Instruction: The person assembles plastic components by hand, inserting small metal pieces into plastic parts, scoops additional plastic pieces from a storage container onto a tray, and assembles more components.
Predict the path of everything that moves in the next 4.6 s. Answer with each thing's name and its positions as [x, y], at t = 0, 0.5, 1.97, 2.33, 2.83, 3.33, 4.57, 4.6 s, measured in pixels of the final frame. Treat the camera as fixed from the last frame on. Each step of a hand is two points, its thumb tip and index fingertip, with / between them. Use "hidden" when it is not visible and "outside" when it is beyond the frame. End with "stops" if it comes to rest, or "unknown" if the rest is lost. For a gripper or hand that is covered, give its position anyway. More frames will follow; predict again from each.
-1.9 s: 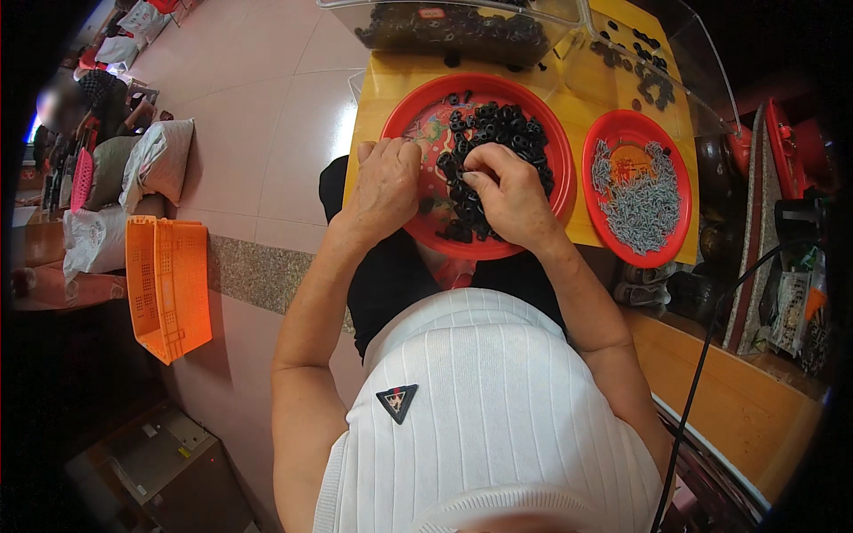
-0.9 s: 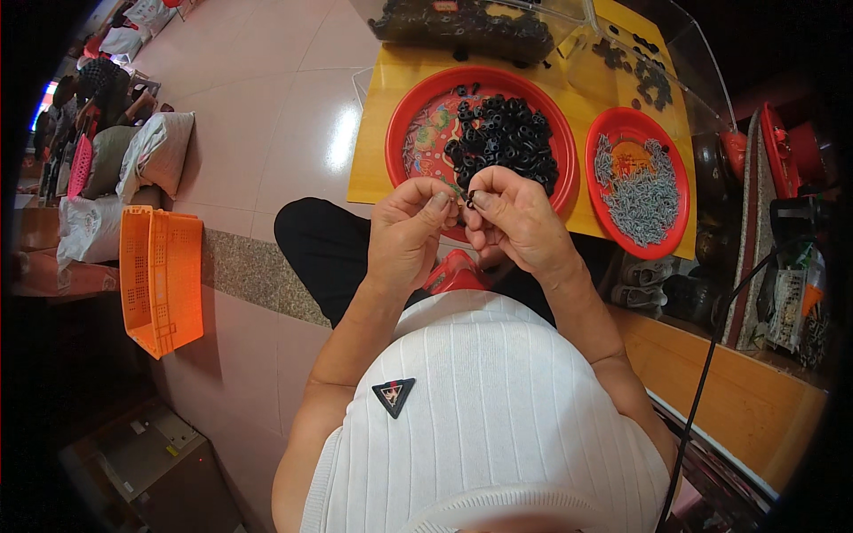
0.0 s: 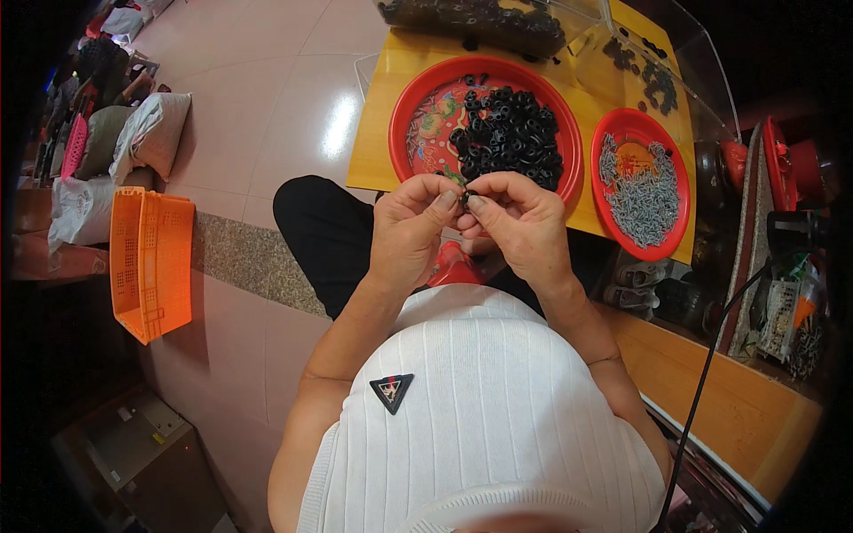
small black plastic insert: [465, 199] [468, 201] [510, 192] [498, 193] [488, 187] [483, 197] [478, 205] [478, 205]
small metal pin: [460, 197] [464, 200] [505, 192] [493, 191] [482, 186] [477, 197] hidden hidden
black plastic oval ring: [439, 173] [439, 173] hidden [450, 179] [455, 185] [463, 193] [471, 204] [471, 204]
left hand: [448, 193]/[458, 189] [457, 200]/[462, 200] [439, 187]/[450, 165] [448, 190]/[454, 170] [449, 188]/[451, 172] [461, 207]/[464, 176] [469, 214]/[474, 189] [470, 213]/[474, 189]
right hand: [474, 201]/[467, 188] [477, 206]/[470, 193] [516, 187]/[512, 179] [508, 192]/[502, 187] [493, 185]/[491, 182] [485, 193]/[486, 191] [484, 201]/[483, 193] [483, 201]/[483, 194]

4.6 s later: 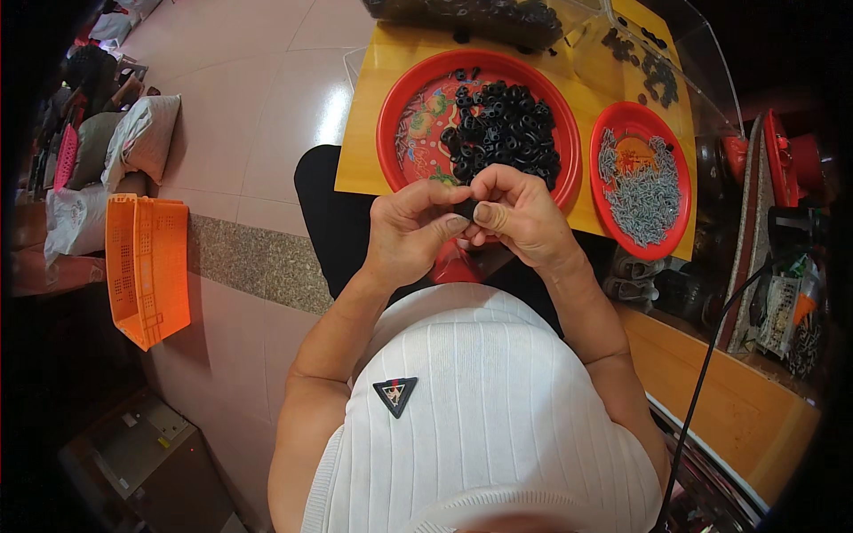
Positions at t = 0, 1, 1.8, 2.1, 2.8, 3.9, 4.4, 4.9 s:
left hand: [463, 218]/[467, 193] [402, 193]/[397, 167] [403, 136]/[407, 129] [404, 139]/[409, 131] [414, 141]/[420, 119] [457, 182]/[461, 171] [463, 190]/[467, 174] [457, 189]/[460, 169]
right hand: [477, 206]/[476, 197] [662, 49]/[650, 43] [508, 172]/[507, 167] [508, 207]/[506, 197] [506, 210]/[506, 199] [499, 190]/[493, 180] [488, 193]/[485, 184] [498, 190]/[493, 183]

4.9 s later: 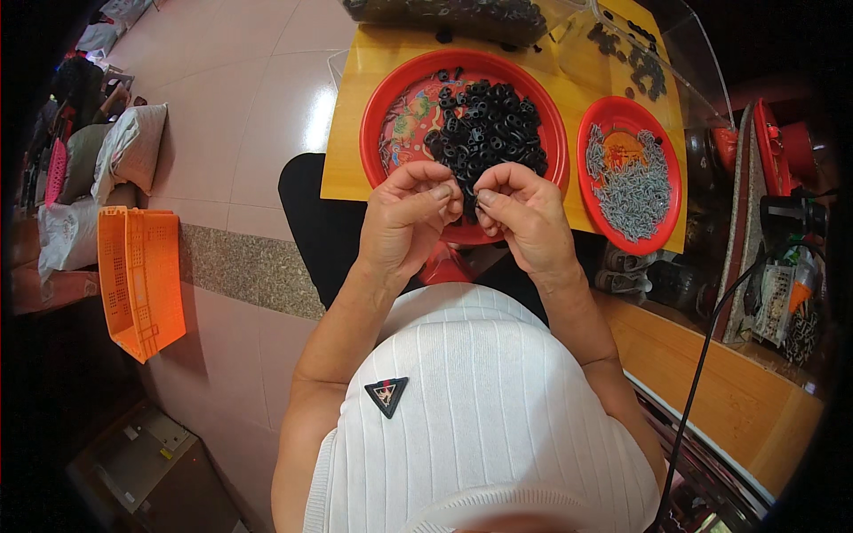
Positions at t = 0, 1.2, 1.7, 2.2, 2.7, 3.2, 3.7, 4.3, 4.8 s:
small black plastic insert: [476, 196] [469, 193] [466, 195] [470, 196] [501, 180] [494, 174] [472, 181] [475, 193] [476, 198]
small metal pin: [453, 189] [460, 192] [462, 194] [467, 197] [495, 178] [486, 174] [463, 180] [469, 193] [469, 199]
black plastic oval ring: hidden hidden hidden hidden hidden [447, 160] [453, 189] [447, 195] [451, 199]
left hand: [442, 192]/[445, 172] [443, 196]/[442, 173] [451, 196]/[448, 181] [461, 200]/[462, 187] [429, 153]/[434, 134] [445, 171]/[447, 155] [449, 193]/[455, 175] [447, 208]/[448, 173] [453, 215]/[455, 181]
right hand: [484, 191]/[479, 184] [479, 197]/[473, 186] [474, 201]/[474, 193] [477, 200]/[475, 196] [501, 183]/[500, 177] [500, 176]/[494, 169] [485, 181]/[477, 173] [479, 195]/[477, 189] [478, 201]/[478, 195]

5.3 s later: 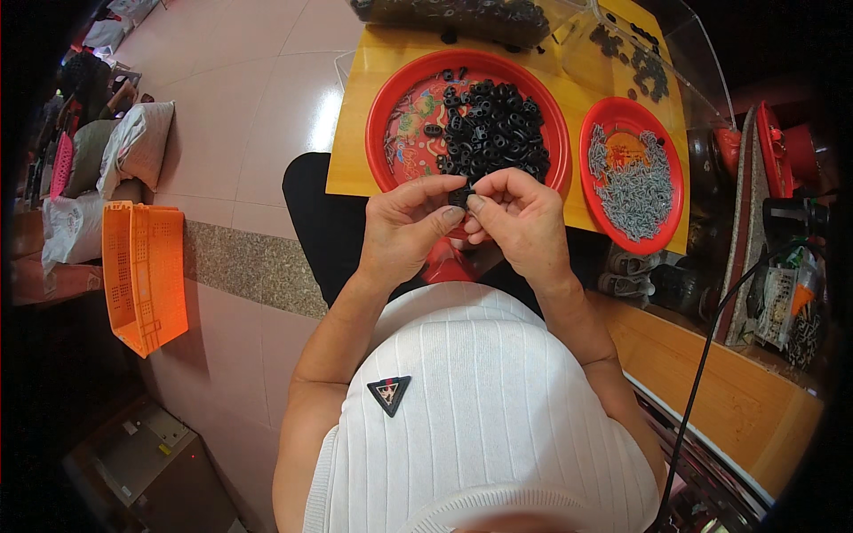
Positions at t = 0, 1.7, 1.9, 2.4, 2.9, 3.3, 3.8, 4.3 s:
left hand: [459, 213]/[463, 183] outside unknown
right hand: [473, 199]/[475, 193] outside/[665, 4] [596, 90]/[595, 78] [574, 241]/[579, 235] [555, 262]/[557, 246] [541, 252]/[535, 235] [537, 299]/[540, 287] [532, 292]/[533, 279]

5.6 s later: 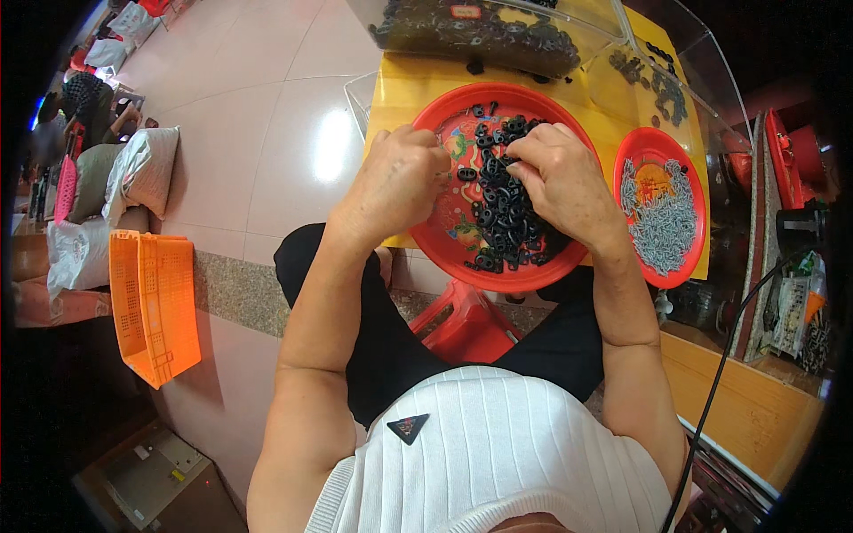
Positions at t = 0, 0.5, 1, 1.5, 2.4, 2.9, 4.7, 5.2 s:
small black plastic insert: hidden hidden [528, 151] [525, 150] [511, 154] [515, 150] [527, 147] [525, 151]
small metal pin: hidden hidden hidden [491, 153] [498, 151] [495, 150] [522, 146] [520, 150]
left hand: [436, 180]/[440, 172] [440, 184]/[446, 173] [455, 169]/[465, 163] [482, 155]/[487, 148] [486, 152]/[492, 148] [485, 151]/[487, 150] [469, 143]/[470, 135] [459, 176]/[468, 165]
right hand: [522, 166]/[521, 155] [508, 176]/[509, 160] [534, 157]/[539, 156] [532, 147]/[526, 142] [519, 160]/[510, 144] [523, 150]/[513, 149] [532, 145]/[530, 145] [530, 149]/[526, 147]

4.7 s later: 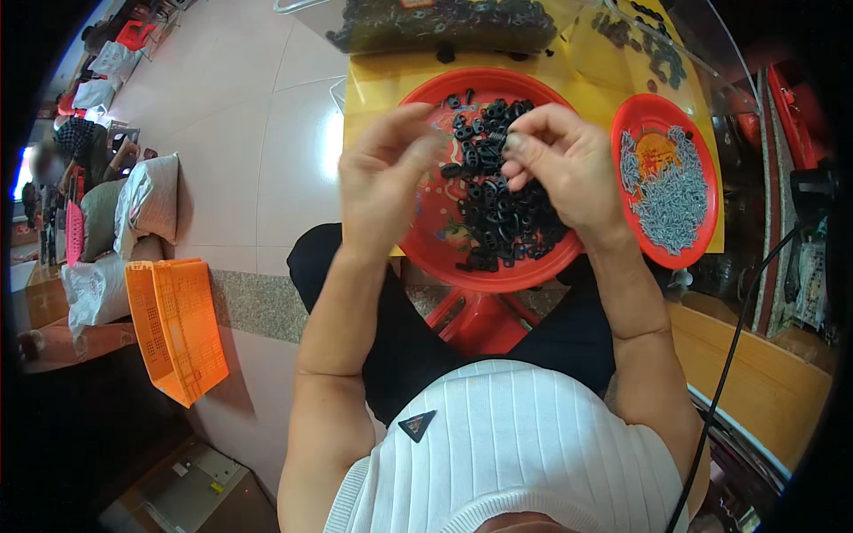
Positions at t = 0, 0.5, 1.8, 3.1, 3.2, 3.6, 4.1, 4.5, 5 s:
small black plastic insert: [507, 140] [506, 144] [498, 161] [492, 178] [489, 178] [492, 165] hidden hidden hidden
small metal pin: [501, 140] [500, 144] [491, 162] hidden hidden hidden hidden hidden hidden
black plastic oval ring: [450, 171] hidden [475, 161] [483, 177] [483, 177] [486, 165] hidden hidden hidden
left hand: [445, 144]/[445, 135] [443, 177]/[451, 164] [474, 172]/[479, 142] [480, 188]/[488, 159] [484, 191]/[491, 159] [486, 189]/[486, 140] [389, 163]/[399, 149] [406, 164]/[404, 154] [418, 168]/[419, 157]
right hand: [512, 137]/[510, 137] [511, 141]/[507, 139] [502, 162]/[500, 158] [494, 172]/[486, 166] [493, 175]/[483, 170] [502, 163]/[496, 166] [665, 55]/[661, 50] [522, 141]/[522, 126] [491, 147]/[485, 141]

